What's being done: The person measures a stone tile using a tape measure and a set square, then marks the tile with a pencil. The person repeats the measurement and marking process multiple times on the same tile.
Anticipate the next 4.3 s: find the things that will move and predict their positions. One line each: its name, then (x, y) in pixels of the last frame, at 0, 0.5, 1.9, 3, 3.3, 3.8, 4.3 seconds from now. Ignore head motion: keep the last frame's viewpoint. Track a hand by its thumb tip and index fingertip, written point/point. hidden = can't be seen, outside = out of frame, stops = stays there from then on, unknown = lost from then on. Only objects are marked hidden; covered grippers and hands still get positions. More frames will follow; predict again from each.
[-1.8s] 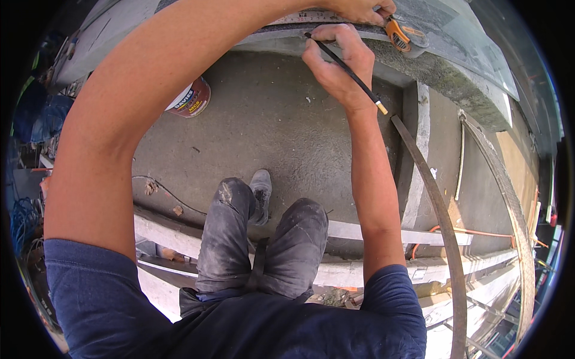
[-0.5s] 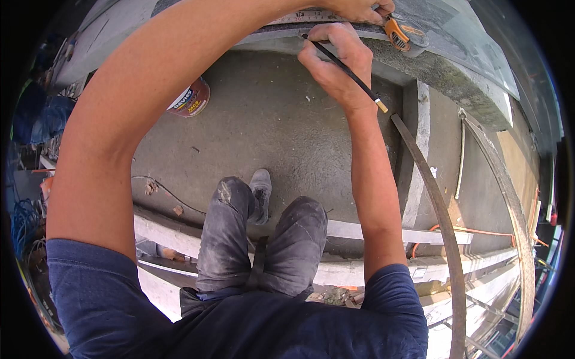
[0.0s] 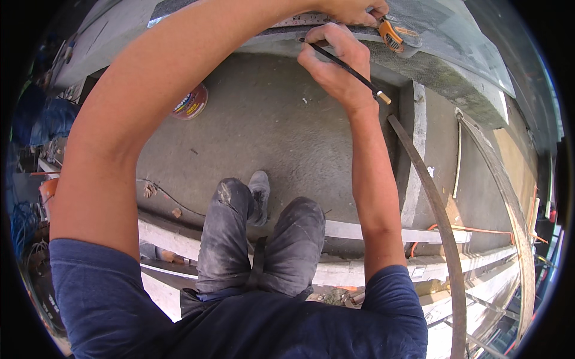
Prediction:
orange and black tape measure: (390, 35) (384, 28) (375, 40) (367, 7) (368, 9) outside outside
black pencil: (347, 69) (401, 58) (392, 58) (380, 21) (379, 24) (380, 2) outside
left hand: (371, 24)/(371, 19) (372, 31)/(368, 28) (157, 92)/(157, 97) (157, 64)/(150, 66) (156, 64)/(150, 65) outside outside
right hand: (311, 47)/(314, 40) (384, 34)/(387, 18) (375, 44)/(372, 40) (360, 11)/(365, 12) (359, 13)/(365, 14) outside outside

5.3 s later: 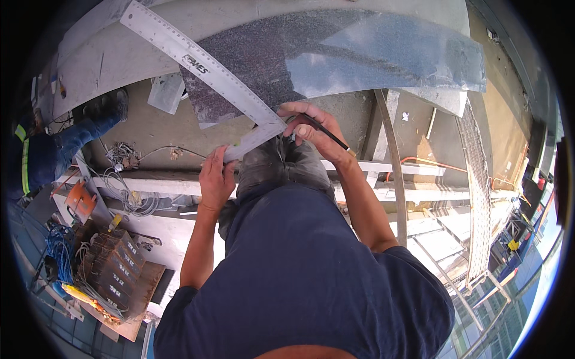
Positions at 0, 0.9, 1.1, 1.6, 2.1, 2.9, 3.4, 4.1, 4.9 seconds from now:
black pencil: (327, 133) (311, 129) (308, 141) (304, 126) (300, 128) (299, 128) (306, 127) (306, 129) (298, 128)
metal L-shaped set square: (216, 79) (290, 89) (293, 92) (295, 86) (296, 83) (293, 80) (283, 73) (283, 72) (291, 74)
left hand: (231, 160)/(223, 143) (283, 74)/(277, 48) (282, 64)/(275, 41) (279, 65)/(272, 37) unknown
right hand: (295, 122)/(285, 111) (290, 115)/(285, 116) (290, 122)/(285, 121) (291, 109)/(284, 111) (289, 108)/(281, 110) (288, 108)/(281, 110) (291, 106)/(285, 110) (289, 105)/(287, 110) (286, 106)/(284, 110)

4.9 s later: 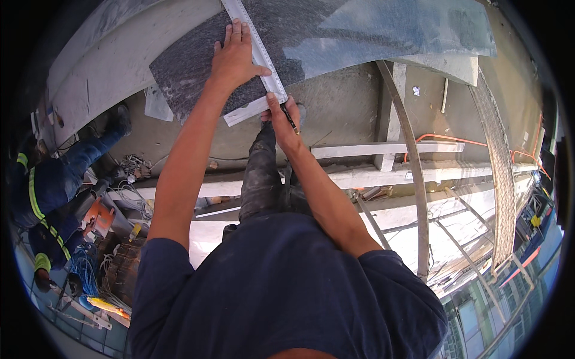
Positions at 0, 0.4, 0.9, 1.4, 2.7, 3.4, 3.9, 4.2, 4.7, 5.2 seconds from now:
black pencil: (289, 118) (289, 119) (293, 118) (317, 55) outside stops
metal L-shaped set square: (261, 59) (260, 59) (260, 55) (258, 53) (253, 14) (254, 10) (253, 11) (252, 11) (256, 24) (260, 39)
left hand: (266, 71)/(244, 24) (264, 70)/(242, 25) (265, 73)/(244, 25) (266, 74)/(242, 25) (273, 43)/(258, 27) (281, 39)/(267, 28) (281, 40)/(272, 29) (281, 39)/(275, 29) unknown
right hand: (270, 96)/(270, 100) (270, 96)/(270, 99) (272, 94)/(270, 98) (316, 41)/(317, 34) (292, 26)/(296, 23) (290, 25)/(296, 22) (290, 25)/(297, 22) (288, 26)/(296, 23) (286, 26)/(294, 24) (285, 26)/(290, 21)

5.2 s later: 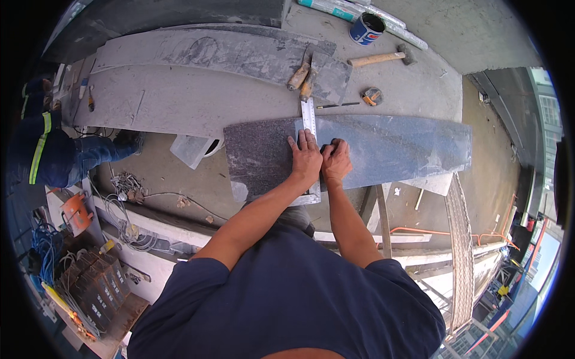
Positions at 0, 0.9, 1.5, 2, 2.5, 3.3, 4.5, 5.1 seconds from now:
metal L-shaped set square: (312, 148) (311, 155) (313, 141) (323, 144) (341, 151) (325, 140) (312, 144) (311, 138)
left hand: (314, 155)/(311, 137) (309, 171)/(310, 133) (305, 154)/(301, 128) (110, 124)/(101, 122) (91, 109)/(88, 105) (165, 183)/(167, 183) (226, 189)/(227, 188) (230, 200)/(231, 196)
right hand: (333, 145)/(336, 142) (322, 164)/(324, 161) (316, 152)/(323, 151) (328, 157)/(327, 146) (337, 169)/(341, 157) (323, 169)/(328, 151) (314, 167)/(310, 150) (316, 165)/(314, 147)

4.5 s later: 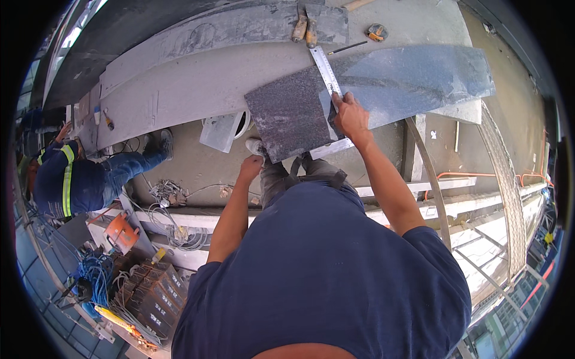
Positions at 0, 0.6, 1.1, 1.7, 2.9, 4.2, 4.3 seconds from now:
left hand: (262, 160)/(263, 159) (269, 171)/(269, 167) (266, 165)/(268, 168) (265, 166)/(268, 164) (267, 163)/(269, 163) (258, 177)/(257, 175) (257, 185)/(255, 183)

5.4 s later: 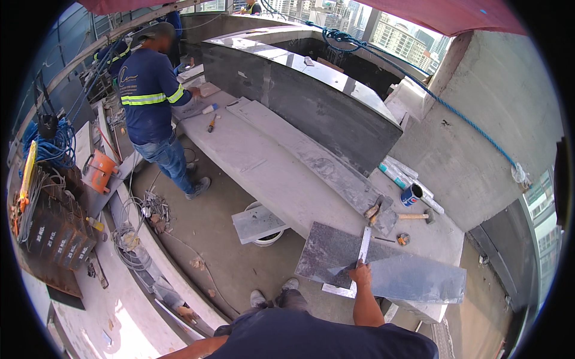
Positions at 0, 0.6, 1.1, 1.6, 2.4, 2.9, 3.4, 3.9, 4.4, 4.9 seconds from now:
metal L-shaped set square: (362, 254) (364, 254) (363, 255) (363, 257) (377, 258) (376, 262) (366, 258) (361, 261) (357, 266) (360, 266)
thin steel ruler: hidden hidden hidden hidden (198, 96) (201, 97) (267, 174) (384, 237) (383, 272) (372, 270)
left hand: (254, 338)/(256, 340) (247, 350)/(251, 351) (253, 341)/(256, 343) (216, 171)/(216, 170) (199, 107)/(194, 108) (197, 109)/(197, 111) (250, 202)/(251, 204) (348, 248)/(350, 252) (362, 255)/(362, 254) (363, 255)/(363, 253)
right hand: (354, 271)/(361, 261) (355, 271)/(363, 259) (357, 270)/(362, 261) (355, 274)/(362, 263) (358, 276)/(366, 272) (356, 279)/(368, 273) (363, 274)/(366, 267) (360, 267)/(374, 260) (361, 271)/(366, 267) (368, 271)/(371, 269)

